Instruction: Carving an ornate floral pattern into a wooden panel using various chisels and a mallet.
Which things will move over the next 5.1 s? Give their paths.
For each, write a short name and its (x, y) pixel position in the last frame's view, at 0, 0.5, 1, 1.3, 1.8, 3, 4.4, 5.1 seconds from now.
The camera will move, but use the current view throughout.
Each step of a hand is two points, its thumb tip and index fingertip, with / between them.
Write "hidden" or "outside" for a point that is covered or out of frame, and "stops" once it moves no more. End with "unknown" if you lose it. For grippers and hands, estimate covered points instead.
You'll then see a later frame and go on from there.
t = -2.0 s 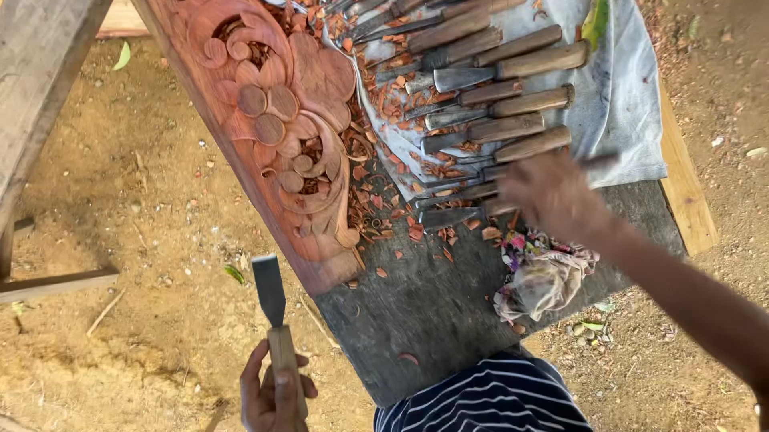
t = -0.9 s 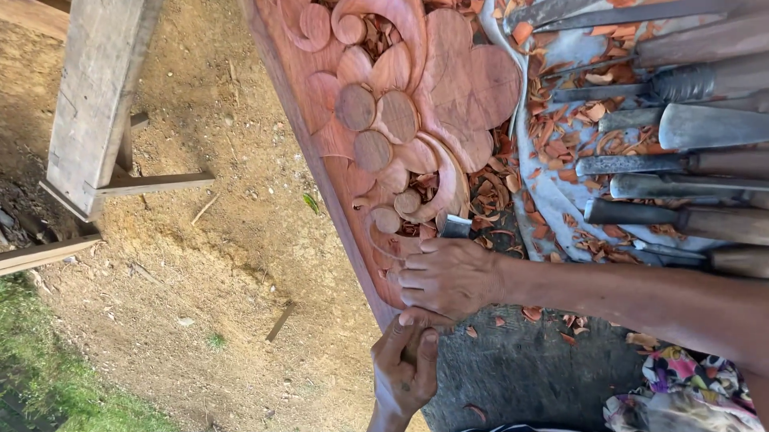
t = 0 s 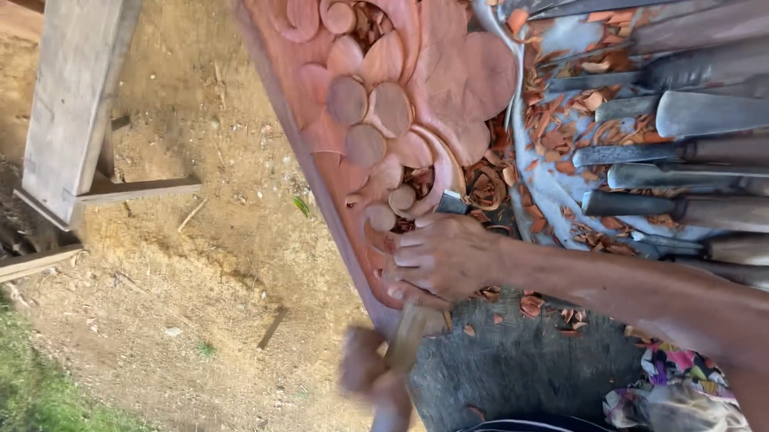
wide flat chisel with pale wooden handle: (423, 282) (432, 279) (421, 270) (430, 261) (360, 329) (428, 258) (431, 265) (435, 261)
left hand: (372, 374)/(378, 363) (401, 363)/(393, 367) (347, 346)/(350, 357) (399, 313)/(387, 327) (368, 379)/(345, 342) (422, 307)/(431, 300) (432, 311)/(432, 301) (430, 315)/(431, 302)
right hand: (400, 288)/(409, 273) (403, 276)/(429, 267) (395, 276)/(423, 265) (397, 274)/(424, 264) (468, 194)/(485, 193) (390, 294)/(415, 276) (396, 304)/(426, 281) (396, 293)/(417, 276)

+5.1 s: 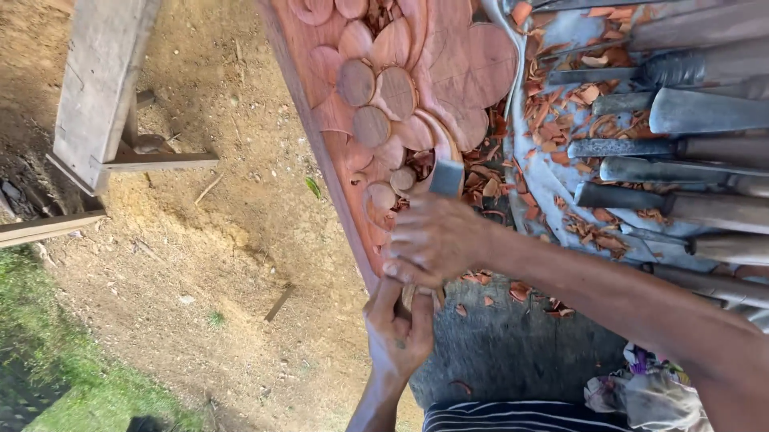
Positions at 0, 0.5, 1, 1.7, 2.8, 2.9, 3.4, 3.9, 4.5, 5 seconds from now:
wide flat chisel with pale wooden handle: (428, 242) (429, 243) (425, 242) (399, 231) (304, 363) (243, 388) outside (210, 179) hidden (645, 392)
left hand: (419, 291)/(421, 280) (424, 285)/(425, 275) (422, 286)/(426, 282) (297, 342)/(314, 315) (246, 424)/(243, 364) outside/(226, 398) outside (268, 202)/(331, 125) unknown
right hand: (389, 269)/(411, 256) (393, 266)/(420, 256) (391, 268)/(419, 252) (368, 204)/(402, 204) (324, 331)/(331, 327) (266, 335)/(259, 338) (465, 231)/(497, 206) (534, 286)/(544, 289) (311, 197)/(355, 191) outside/(666, 415)

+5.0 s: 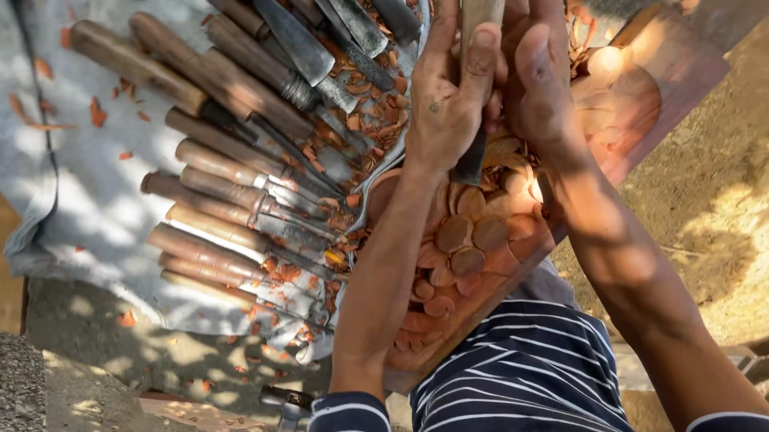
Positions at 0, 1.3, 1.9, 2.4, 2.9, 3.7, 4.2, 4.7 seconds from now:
wide flat chisel with pale wooden handle: (477, 78) (504, 55) (492, 52) (489, 50) (491, 51) (477, 37) (478, 56) (437, 80)
left hand: (483, 46)/outside (526, 41)/outside (511, 32)/outside (508, 32)/(484, 10) (513, 44)/(468, 9) (492, 33)/outside (491, 58)/(444, 28) (445, 82)/(391, 39)
right hand: (543, 55)/outside (515, 56)/(504, 67) (508, 50)/(490, 51) (505, 42)/(494, 57) (508, 55)/(492, 70) (489, 17)/outside (495, 33)/(473, 6) (477, 36)/(445, 6)

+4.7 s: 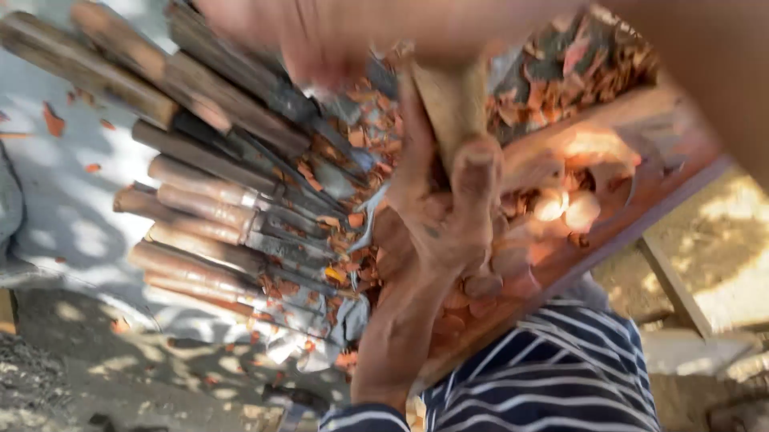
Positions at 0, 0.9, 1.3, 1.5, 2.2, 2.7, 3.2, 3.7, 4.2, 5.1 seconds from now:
wide flat chisel with pale wooden handle: (459, 132) (488, 109) (471, 107) (460, 122) (418, 142) (421, 140) (387, 162) (269, 349) outside (488, 429)
left hand: (472, 147)/(396, 57) (512, 104)/(447, 39) (491, 98)/(428, 54) (476, 114)/(407, 73) (435, 178)/(367, 118) (434, 167)/(363, 106) (404, 193)/(326, 131) (251, 395)/(315, 325) outside/(210, 405) outside/(471, 419)
right hand: (531, 97)/(480, 12) (509, 132)/(477, 102) (491, 134)/(451, 70) (475, 158)/(437, 77) (442, 201)/(410, 148) (442, 195)/(405, 126) (407, 219)/(374, 161) (463, 159)/(389, 99) outside/(715, 120) outside/(502, 390)

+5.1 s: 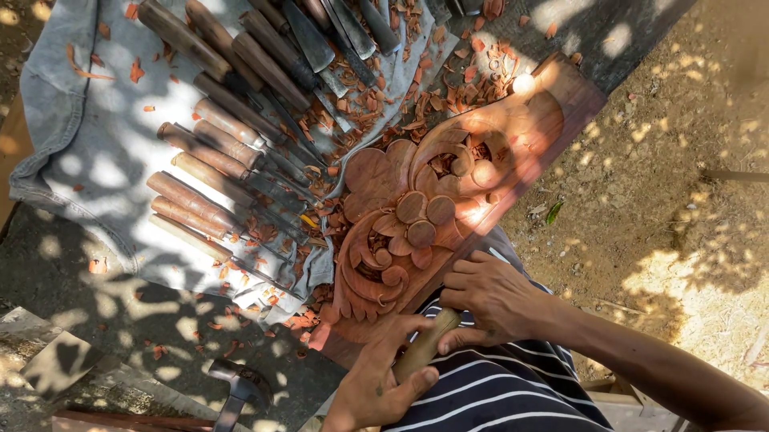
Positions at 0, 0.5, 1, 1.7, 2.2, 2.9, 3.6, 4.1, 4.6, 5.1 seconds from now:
wide flat chisel with pale wooden handle: (445, 326) (443, 232) (392, 202) (400, 205) (402, 191) (421, 185) (424, 184) (426, 187) (416, 183) (425, 181)
left hand: (440, 367)/(431, 323) (438, 270)/(432, 242) (397, 233)/(404, 223) (407, 229)/(409, 222) (415, 218)/(418, 212) (440, 205)/(438, 199) (445, 200)/(440, 194) (449, 203)/(444, 197) (443, 199)/(445, 197) (449, 198)/(447, 194)
right hand: (443, 356)/(454, 307) (444, 264)/(443, 226) (374, 227)/(388, 205) (386, 211)/(403, 202) (386, 206)/(406, 193) (401, 200)/(413, 196) (406, 196)/(423, 184) (410, 201)/(426, 187) (404, 193)/(417, 180) (409, 194)/(422, 185)

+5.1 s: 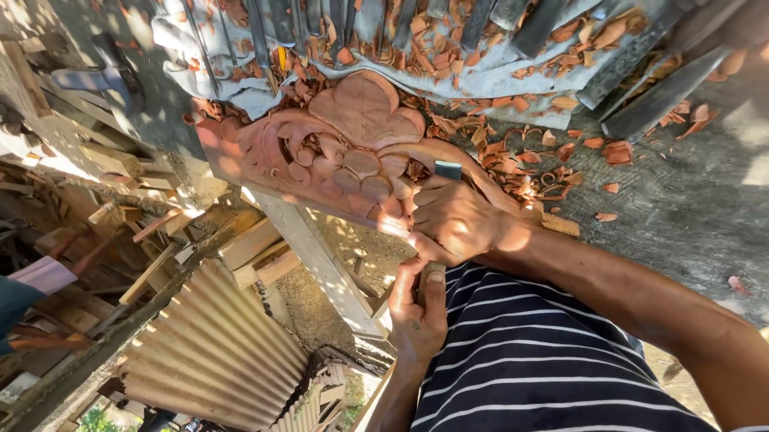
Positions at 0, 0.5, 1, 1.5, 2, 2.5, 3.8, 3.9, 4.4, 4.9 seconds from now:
wide flat chisel with pale wooden handle: (436, 238) (428, 205) (435, 224) (491, 283) (538, 280) (552, 236) (541, 210) (541, 212) (513, 197) (537, 196)
left hand: (437, 274)/(437, 263) (429, 242)/(433, 240) (433, 264)/(438, 260) (458, 314)/(471, 284) (504, 299)/(533, 272) (521, 251)/(531, 229) (516, 220)/(533, 206) (522, 221)/(541, 208) (425, 191)/(420, 174) (497, 203)/(524, 186)
right hand: (414, 239)/(430, 238) (405, 227)/(426, 226) (414, 226)/(436, 225) (466, 302)/(484, 279) (497, 295)/(520, 264) (513, 277)/(542, 224) (501, 218)/(534, 192) (498, 219)/(532, 194) (493, 212)/(536, 187) (509, 217)/(545, 185)

